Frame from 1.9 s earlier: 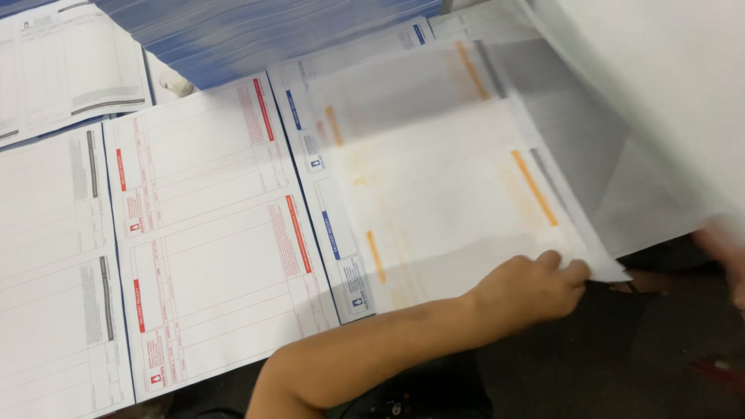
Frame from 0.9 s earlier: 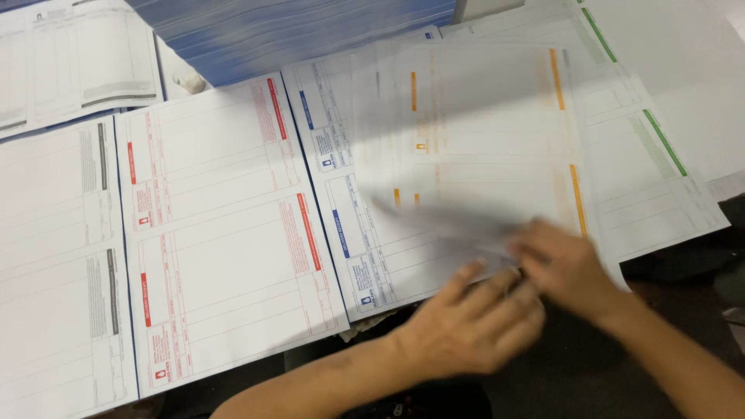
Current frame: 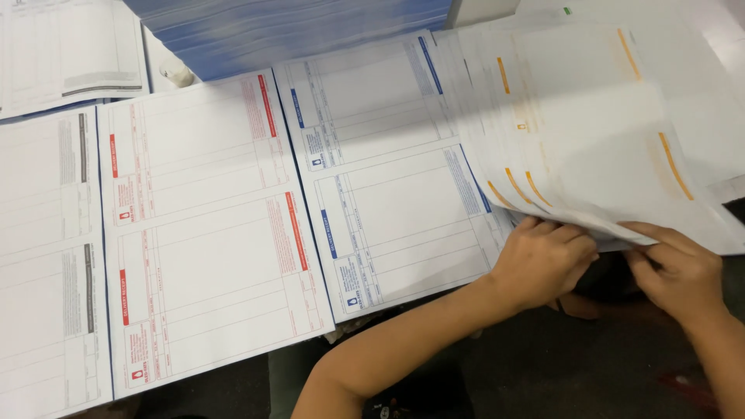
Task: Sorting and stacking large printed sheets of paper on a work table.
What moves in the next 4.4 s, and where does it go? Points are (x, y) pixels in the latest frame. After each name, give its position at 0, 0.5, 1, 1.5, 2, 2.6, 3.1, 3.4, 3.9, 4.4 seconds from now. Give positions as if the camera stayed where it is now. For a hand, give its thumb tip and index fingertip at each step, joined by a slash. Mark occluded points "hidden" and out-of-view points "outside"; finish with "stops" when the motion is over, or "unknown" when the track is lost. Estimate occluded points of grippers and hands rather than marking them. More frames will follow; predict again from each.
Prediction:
bundle of collated printed sheets: (576, 134) (610, 124) (658, 48) (529, 142) (498, 176) (464, 166) (464, 169) (463, 172) (465, 166) (493, 182)
orange-printed sheet: hidden hidden hidden hidden outside outside outside outside outside (134, 282)
black-printed sheet: (49, 256) (49, 256) (49, 256) (49, 256) (49, 256) (49, 256) (49, 256) (49, 256) (75, 227) (250, 154)
left hand: (591, 259)/(585, 252) (563, 275)/(561, 234) (577, 244)/(579, 212) (577, 247)/(582, 233) (133, 373)/(121, 338) outside outside (91, 398)/(42, 380) (63, 400)/(63, 393) (285, 358)/(292, 336)
right hand: (626, 249)/(632, 247) (673, 203)/(674, 198) (646, 223)/(646, 201) (512, 241)/(483, 219) (487, 271)/(451, 249) (497, 242)/(475, 229) unknown

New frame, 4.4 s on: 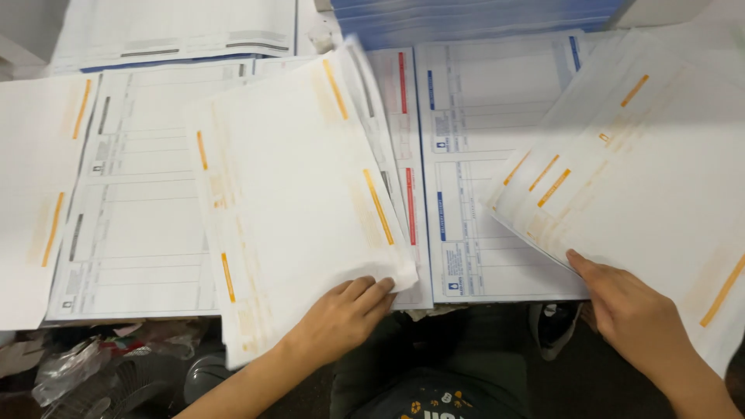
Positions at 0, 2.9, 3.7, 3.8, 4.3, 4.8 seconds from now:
bundle of collated printed sheets: (634, 186) hidden (631, 160) (628, 160) (654, 191) (710, 171)
orange-printed sheet: (297, 204) (562, 231) hidden hidden hidden hidden
left hand: (377, 313)/(387, 294) (661, 327)/(666, 319) (605, 282)/(608, 279) (634, 288)/(643, 283) (682, 319)/(694, 301) (700, 311)/(711, 278)

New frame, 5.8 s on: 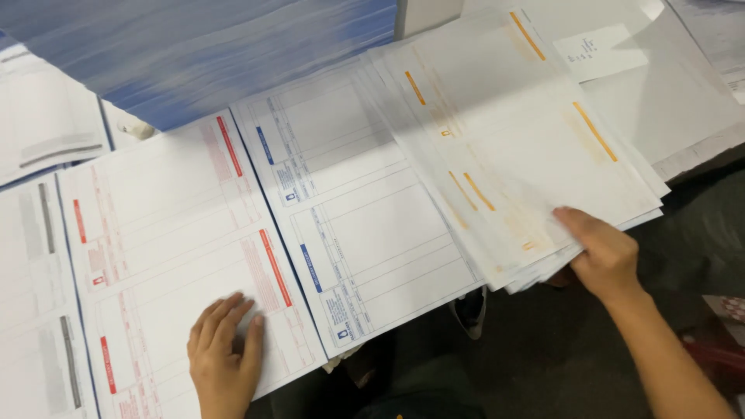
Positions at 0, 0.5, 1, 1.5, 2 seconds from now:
left hand: (254, 316)/(246, 303) (251, 317)/(244, 306) (249, 325)/(240, 318) stops
right hand: (573, 226)/(581, 202) (554, 234)/(548, 218) (540, 239)/(548, 223) stops

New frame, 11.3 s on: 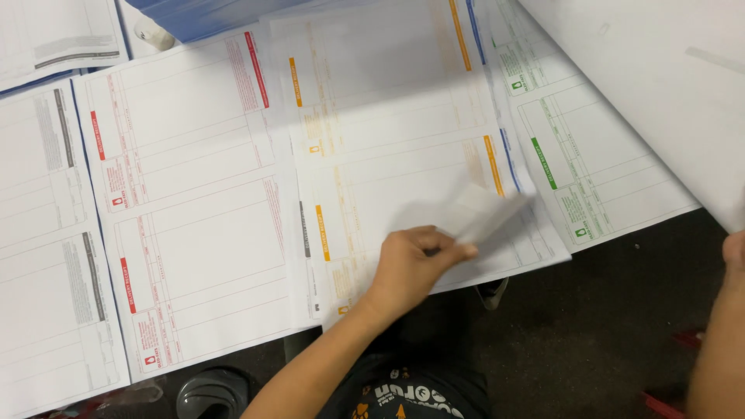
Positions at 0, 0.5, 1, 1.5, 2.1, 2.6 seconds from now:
bundle of collated printed sheets: hidden hidden (663, 118) (560, 122) (529, 134) (541, 141)
orange-printed sheet set: (402, 157) (413, 142) (476, 148) (417, 144) hidden hidden
left hand: (468, 251)/(462, 252) (460, 250)/(466, 242) (550, 267)/(562, 257) (466, 272)/(479, 253) (493, 277)/(491, 267) (434, 273)/(416, 210)

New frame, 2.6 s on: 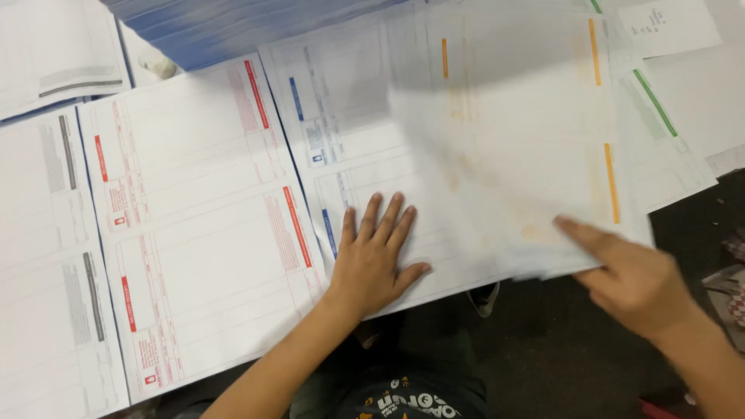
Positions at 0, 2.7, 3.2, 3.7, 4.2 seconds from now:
bundle of collated printed sheets: (524, 140) hidden hidden (491, 153) (483, 133)
orange-printed sheet: hidden outside outside outside (29, 330)
black-printed sheet: (52, 262) (52, 262) (52, 262) (83, 244) (181, 202)
left hand: (430, 267)/(410, 208) outside outside outside/(5, 417) (200, 389)/(190, 384)

